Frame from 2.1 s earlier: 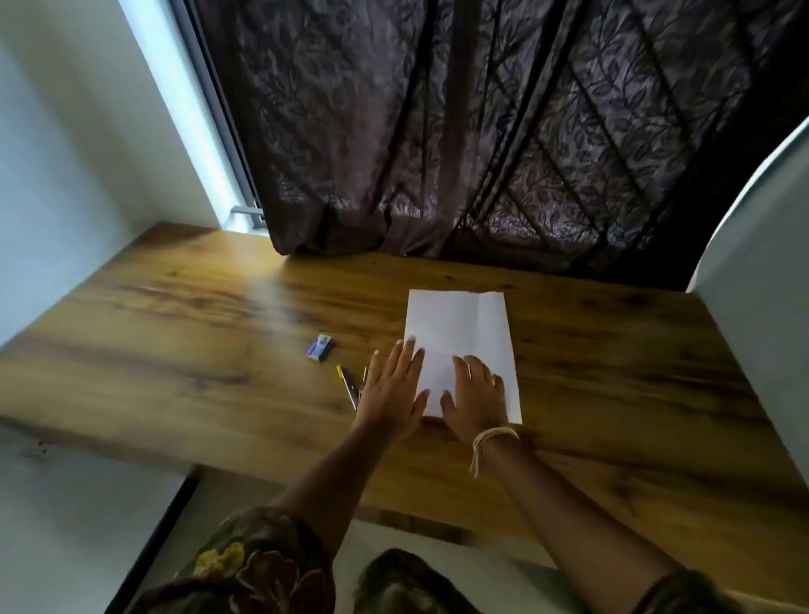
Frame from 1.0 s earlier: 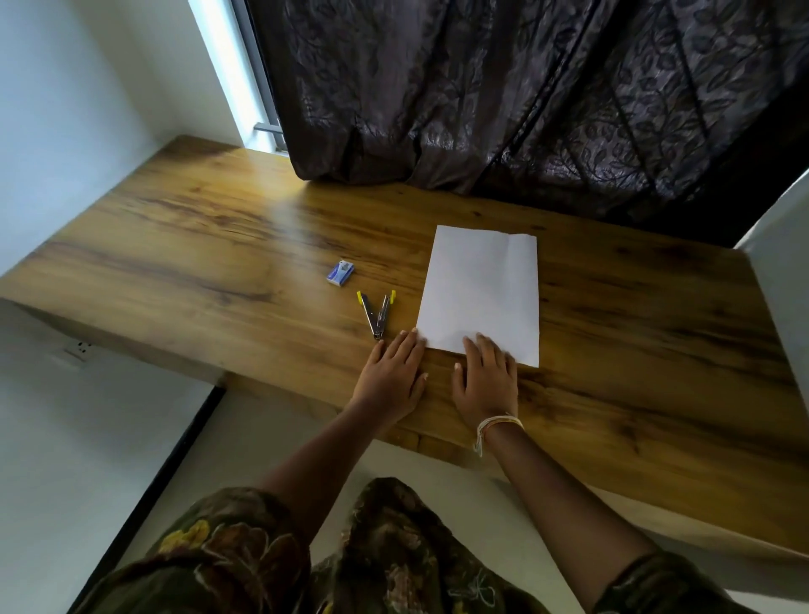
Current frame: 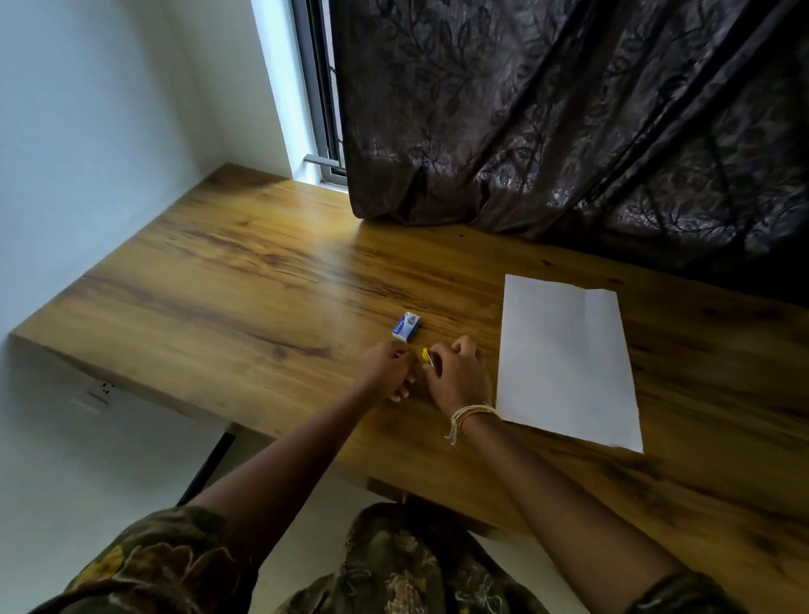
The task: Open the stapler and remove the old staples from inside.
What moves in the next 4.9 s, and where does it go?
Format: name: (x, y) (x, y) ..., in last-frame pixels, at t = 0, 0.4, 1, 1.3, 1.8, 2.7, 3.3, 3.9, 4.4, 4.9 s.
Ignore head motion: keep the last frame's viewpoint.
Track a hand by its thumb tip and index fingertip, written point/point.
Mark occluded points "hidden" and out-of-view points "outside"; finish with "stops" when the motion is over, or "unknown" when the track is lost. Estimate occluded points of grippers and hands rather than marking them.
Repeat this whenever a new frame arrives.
yellow and metal stapler: (429, 361) (435, 356) (427, 347) (414, 342) (402, 357) (421, 349) (421, 359) (414, 369) stops
left hand: (407, 354)/(418, 362) (421, 338)/(427, 341) (419, 339)/(429, 340) (408, 332)/(422, 336) (410, 336)/(426, 334) (403, 335)/(420, 325) (408, 334)/(422, 330) (396, 331)/(417, 332) stops
right hand: (425, 364)/(433, 353) (434, 344)/(434, 332) (435, 339)/(435, 326) (420, 350)/(423, 335) (395, 402)/(384, 395) (433, 370)/(434, 362) (420, 377)/(428, 373) (406, 373)/(415, 365) (403, 349)/(399, 328) (413, 343)/(402, 328)

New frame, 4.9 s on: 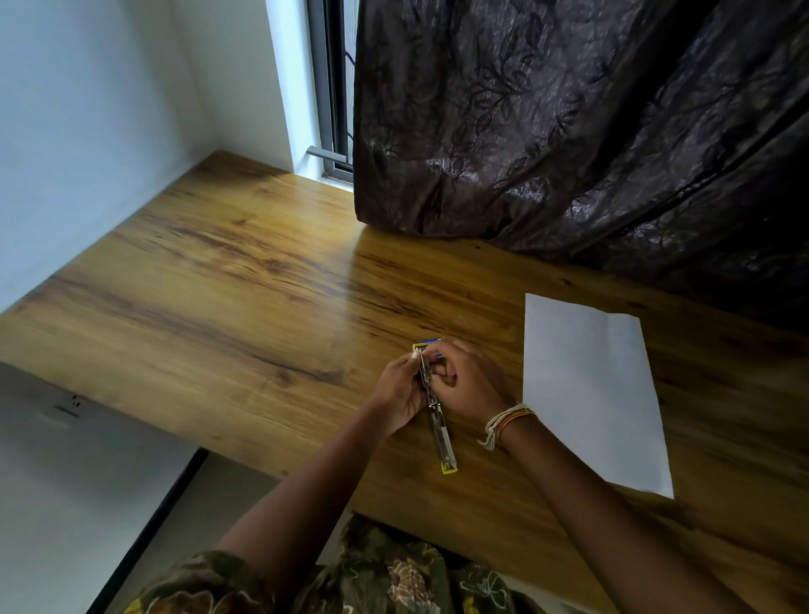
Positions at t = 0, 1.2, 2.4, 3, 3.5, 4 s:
right hand: (436, 374)/(424, 356) (435, 378)/(429, 381) (447, 410)/(451, 381) (449, 371)/(436, 360) (446, 376)/(437, 351) (445, 386)/(436, 364)

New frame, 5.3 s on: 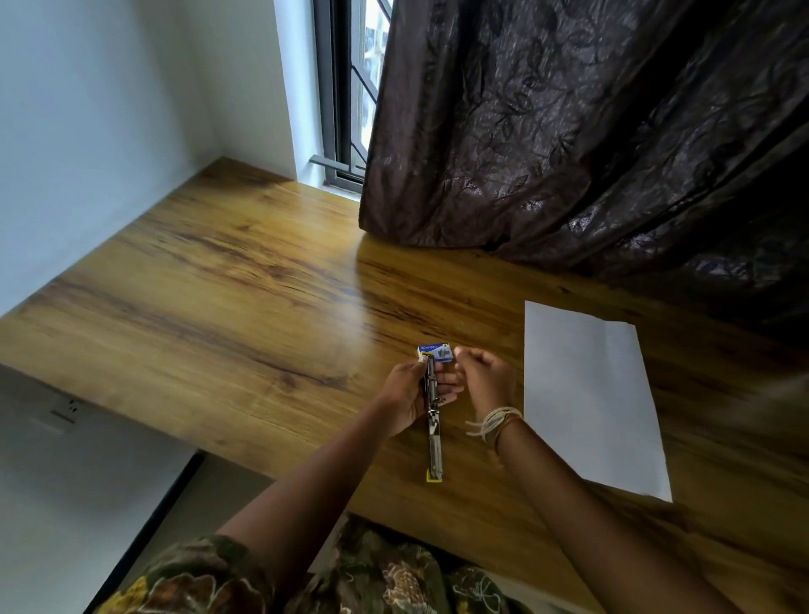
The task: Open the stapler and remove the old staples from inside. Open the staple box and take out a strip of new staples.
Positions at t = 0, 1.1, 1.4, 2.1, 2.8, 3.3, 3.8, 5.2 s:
yellow and metal stapler: (432, 417) (430, 416) (429, 411) (387, 392) stops
left hand: (422, 360)/(445, 372) (444, 354)/(436, 379) (423, 353)/(432, 369) (384, 337)/(407, 348) (387, 334)/(407, 347) (388, 333)/(409, 348) (388, 336)/(409, 350) (372, 344)/(379, 335)
right hand: (460, 350)/(457, 353) (446, 376)/(431, 372) (458, 401)/(431, 380) (448, 382)/(428, 360) (456, 331)/(447, 320) (449, 317)/(452, 322) (460, 315)/(461, 319) (444, 367)/(436, 343)

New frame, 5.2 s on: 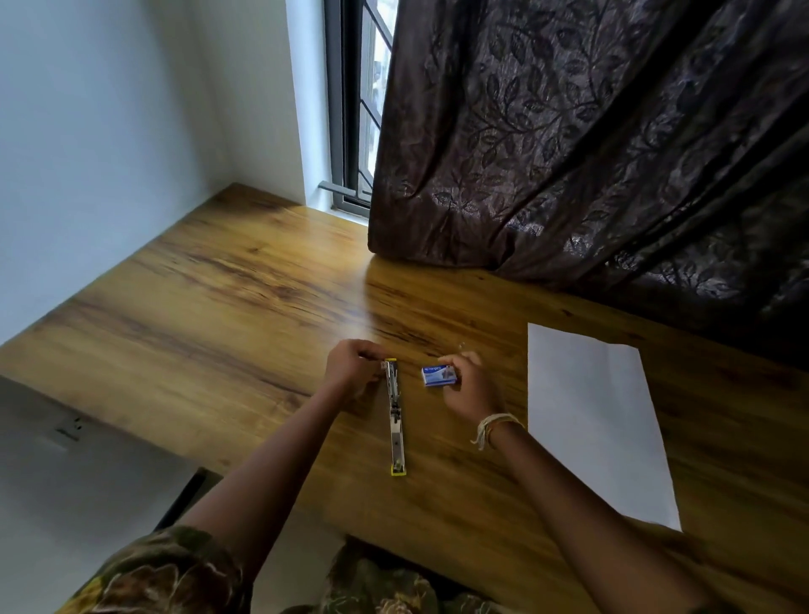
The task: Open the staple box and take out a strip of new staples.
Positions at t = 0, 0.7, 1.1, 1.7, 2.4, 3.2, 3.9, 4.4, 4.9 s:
small blue staple box: (439, 376) (479, 402) (522, 458) (510, 465) (490, 433) (482, 431) stops
left hand: (377, 365)/(384, 356) (436, 407)/(454, 421) (500, 431)/(545, 448) (504, 425)/(531, 461) (473, 396)/(501, 423) (458, 398)/(493, 420) (458, 398)/(490, 420) (461, 399)/(493, 421) (454, 401)/(489, 419)
right hand: (448, 389)/(440, 364) (477, 414)/(486, 389) (524, 473)/(521, 429) (526, 417)/(516, 443) (501, 456)/(497, 438) (497, 456)/(493, 451) (491, 446)/(483, 432) (490, 439)/(487, 428) (476, 453)/(486, 426)

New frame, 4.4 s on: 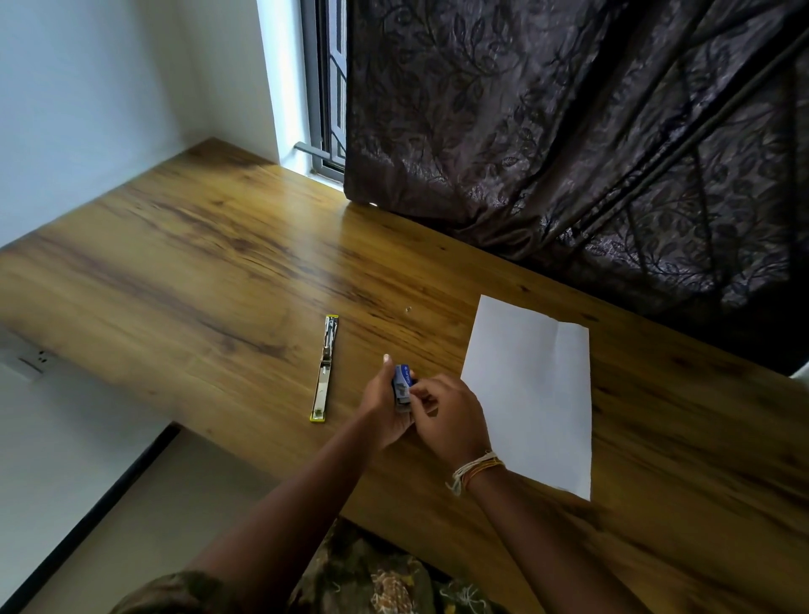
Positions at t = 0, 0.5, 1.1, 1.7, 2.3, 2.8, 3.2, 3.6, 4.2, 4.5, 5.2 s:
left hand: (391, 357)/(417, 379) (384, 359)/(414, 378) (384, 357)/(415, 375) (382, 358)/(413, 374) (382, 357)/(413, 375) (381, 356)/(414, 376) (382, 356)/(420, 376) (384, 354)/(415, 376) (427, 379)/(417, 373) (428, 377)/(418, 371) (430, 384)/(419, 375)
right hand: (408, 394)/(409, 385) (392, 406)/(408, 383) (407, 421)/(409, 417) (399, 396)/(410, 386) (412, 389)/(412, 377) (430, 384)/(415, 382) (417, 392)/(411, 389) (422, 392)/(421, 388) (428, 377)/(434, 374) (427, 378)/(435, 375) (433, 372)/(437, 367)

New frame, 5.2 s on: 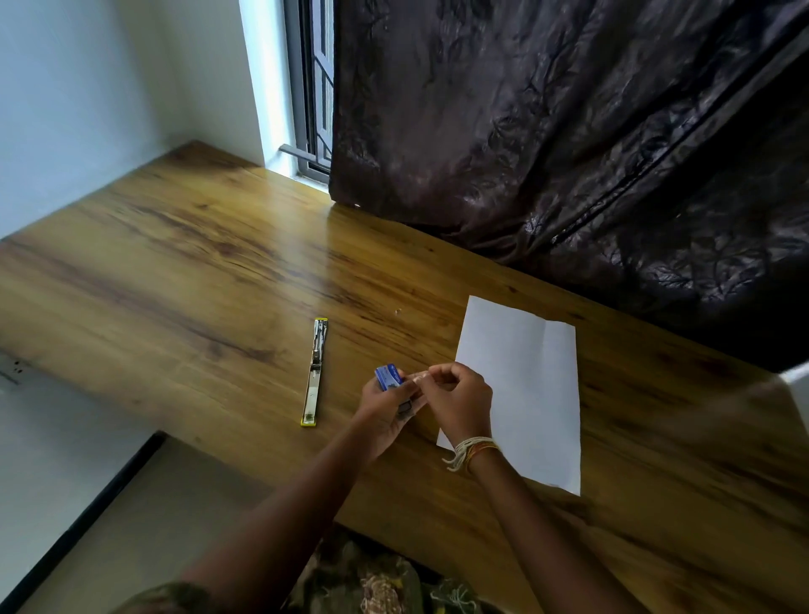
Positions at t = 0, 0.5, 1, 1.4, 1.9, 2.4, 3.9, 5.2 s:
small blue staple box: (391, 382) (391, 383) (390, 382) (390, 382) (391, 386) (391, 385) (394, 383) (445, 347)
silver strip of new staples: (418, 376) (427, 380) (423, 379) (418, 380) (405, 397) (398, 404) hidden hidden
left hand: (421, 385)/(410, 377) (422, 385)/(408, 375) (422, 384)/(406, 371) (417, 380)/(409, 376) (383, 362)/(405, 376) (381, 363)/(403, 378) (385, 364)/(412, 382) (342, 335)/(347, 348)
right hand: (424, 373)/(428, 368) (438, 369)/(435, 374) (450, 370)/(441, 371) (421, 381)/(416, 374) (401, 398)/(399, 388) (399, 402)/(391, 389) (395, 399)/(401, 392) (433, 383)/(425, 375)

